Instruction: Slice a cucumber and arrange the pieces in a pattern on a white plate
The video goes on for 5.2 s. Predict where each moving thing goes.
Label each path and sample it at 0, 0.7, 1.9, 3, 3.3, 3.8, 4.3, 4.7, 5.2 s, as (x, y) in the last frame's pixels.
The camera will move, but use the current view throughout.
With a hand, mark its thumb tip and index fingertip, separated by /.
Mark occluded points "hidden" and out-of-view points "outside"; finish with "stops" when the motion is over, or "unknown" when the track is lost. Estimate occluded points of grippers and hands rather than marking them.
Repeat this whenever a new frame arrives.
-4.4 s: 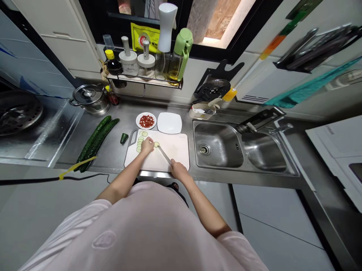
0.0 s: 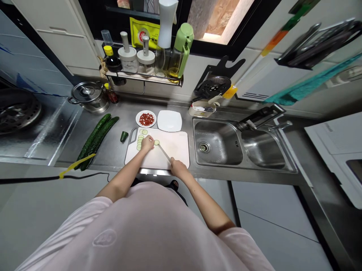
kitchen knife: (166, 154) (164, 153) (167, 157) (175, 147) stops
round cucumber slice: (157, 142) (157, 142) (157, 143) (157, 142) (158, 143) (145, 150) (140, 150) stops
left hand: (153, 141)/(153, 140) (154, 141)/(153, 140) (154, 140)/(153, 140) (157, 145)/(156, 141) (157, 143)/(156, 143) (149, 150)/(147, 151) (138, 150)/(137, 150) (137, 149)/(136, 149) (144, 135)/(142, 131)
right hand: (173, 166)/(171, 163) (171, 161)/(168, 159) (174, 168)/(173, 165) (177, 157)/(177, 155) stops

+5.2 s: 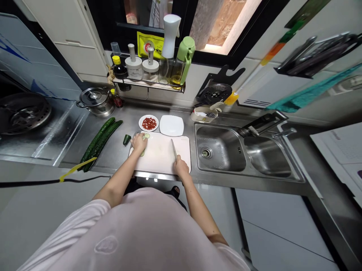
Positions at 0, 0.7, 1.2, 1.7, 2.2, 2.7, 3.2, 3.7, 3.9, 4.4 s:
kitchen knife: (175, 151) (175, 152) (175, 152) (173, 153) (167, 158) stops
round cucumber slice: hidden (154, 141) (159, 146) stops
left hand: (146, 138)/(145, 135) (151, 140)/(153, 138) (157, 142)/(159, 142) (156, 144)/(156, 143) stops
right hand: (177, 163)/(177, 160) (177, 162)/(177, 159) (177, 162)/(176, 159) (177, 163)/(176, 160) (172, 168)/(171, 166) (171, 169)/(170, 167) (170, 168)/(169, 165) (170, 166)/(168, 163) (170, 165)/(168, 163) (171, 169)/(170, 166)

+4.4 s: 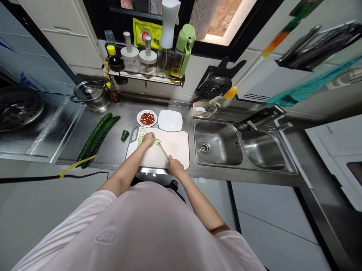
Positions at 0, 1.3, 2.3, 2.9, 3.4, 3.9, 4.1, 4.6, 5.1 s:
kitchen knife: (165, 153) (165, 152) (164, 152) (166, 155) (171, 155) (174, 150) stops
round cucumber slice: (158, 142) (158, 142) (157, 141) (158, 141) (158, 141) (158, 141) (158, 141) (156, 150) (141, 151)
left hand: (156, 139)/(154, 138) (156, 139)/(154, 138) (156, 139)/(154, 138) (156, 139)/(154, 138) (155, 139)/(155, 138) (157, 143)/(157, 140) (157, 143)/(157, 140) (155, 150)/(153, 150) (140, 151)/(138, 151)
right hand: (170, 164)/(169, 161) (170, 160)/(168, 158) (169, 161)/(168, 159) (172, 166)/(171, 163) (175, 164)/(174, 163) (176, 158)/(176, 158) stops

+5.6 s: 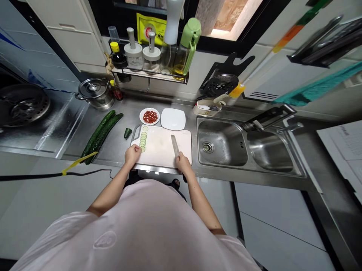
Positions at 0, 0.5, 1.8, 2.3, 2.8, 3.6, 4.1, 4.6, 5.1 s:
kitchen knife: (176, 148) (177, 148) (176, 148) (171, 150) (168, 152) (167, 151) (168, 152) (168, 153) (166, 151)
left hand: (140, 149)/(139, 150) (140, 148)/(139, 146) (158, 138)/(157, 137) stops
right hand: (178, 157)/(178, 156) (178, 157)/(178, 156) (178, 157)/(178, 156) (175, 159)/(175, 158) (173, 161)/(172, 160) (173, 159)/(171, 157) (174, 161)/(173, 159) (174, 162)/(173, 160) (173, 160)/(171, 158)

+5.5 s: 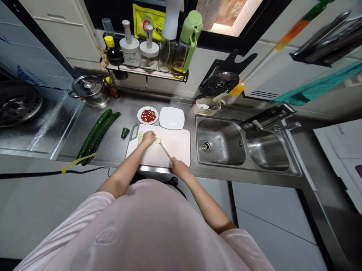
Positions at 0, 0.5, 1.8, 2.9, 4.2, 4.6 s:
round cucumber slice: (158, 141) (158, 140) (158, 140) (158, 140) (145, 150) (141, 152)
left hand: (156, 138)/(155, 137) (156, 138)/(155, 137) (156, 139)/(155, 137) (155, 139)/(156, 137) (145, 151)/(144, 148) (138, 153)/(138, 149)

